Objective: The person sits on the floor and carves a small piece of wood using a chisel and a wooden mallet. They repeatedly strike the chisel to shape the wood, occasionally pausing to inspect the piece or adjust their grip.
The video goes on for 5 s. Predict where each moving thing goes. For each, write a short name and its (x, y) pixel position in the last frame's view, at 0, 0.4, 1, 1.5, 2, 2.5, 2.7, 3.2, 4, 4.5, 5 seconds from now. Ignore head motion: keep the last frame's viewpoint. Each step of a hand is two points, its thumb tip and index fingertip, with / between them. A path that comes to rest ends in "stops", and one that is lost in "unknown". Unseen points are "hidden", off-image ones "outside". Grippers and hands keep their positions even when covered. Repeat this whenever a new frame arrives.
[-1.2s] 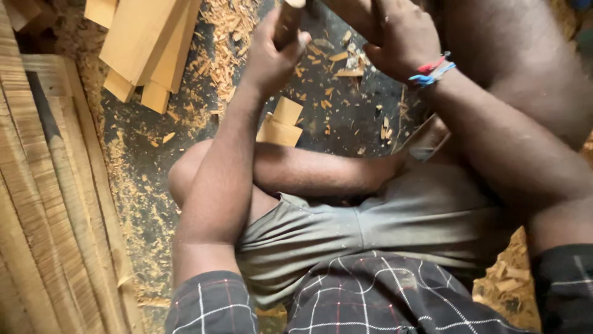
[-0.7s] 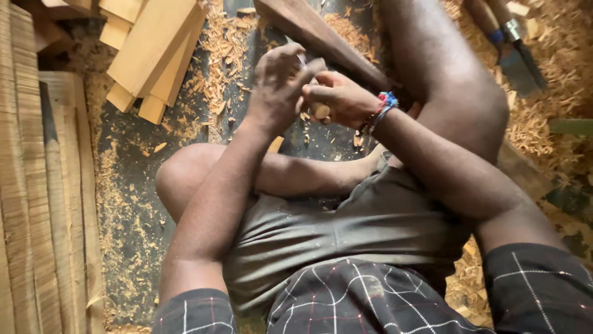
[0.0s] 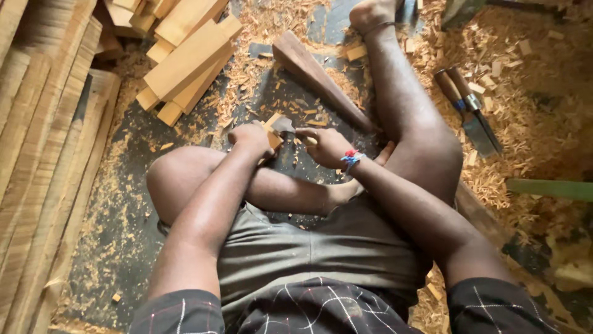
wide-blade chisel with wooden handle: (296, 133) (295, 132) (294, 117) (302, 120) (287, 117) (286, 120) (296, 126) (278, 115) (290, 121) (284, 117) (274, 116)
light wooden piece with tenon: (271, 135) (271, 133) (257, 125) (260, 129) (266, 137) (263, 134) (261, 127) (259, 129) (262, 125) (266, 131) (272, 136)
left hand: (273, 157)/(251, 128) (271, 159)/(252, 115) (261, 155)/(239, 111) (258, 157)/(233, 116) (260, 159)/(240, 112) (262, 158)/(240, 118) (261, 155)/(238, 117) (259, 159)/(237, 115) (261, 157)/(240, 115) (264, 158)/(244, 115) (264, 159)/(251, 115)
right hand: (307, 146)/(296, 129) (310, 150)/(296, 131) (310, 129)/(297, 113) (318, 135)/(303, 120) (304, 135)/(292, 116) (300, 139)/(290, 117) (305, 142)/(295, 120) (294, 134)/(285, 114) (299, 135)/(286, 115) (298, 131)/(290, 113) (284, 128)/(275, 111)

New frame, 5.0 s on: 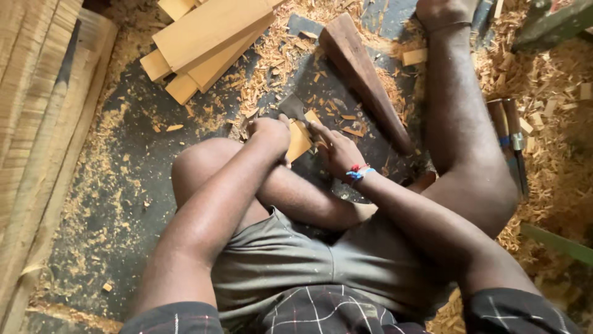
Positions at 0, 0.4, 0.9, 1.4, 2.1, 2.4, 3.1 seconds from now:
wide-blade chisel with wooden handle: (309, 124) (333, 141) (331, 143) (321, 130) (383, 122) (404, 111) (407, 112)
light wooden piece with tenon: (297, 141) (298, 134) (297, 131) (300, 136) (305, 121) (312, 121) (339, 145)
left hand: (283, 166)/(278, 110) (286, 164)/(278, 106) (286, 163)/(277, 103) (289, 164)/(278, 107) (302, 149)/(287, 97) (309, 148)/(295, 100) (344, 141)/(321, 95)
right hand: (317, 141)/(312, 118) (342, 155)/(337, 133) (334, 158)/(333, 135) (330, 148)/(328, 125) (385, 141)/(392, 128) (404, 122)/(409, 120) (397, 127)/(417, 122)

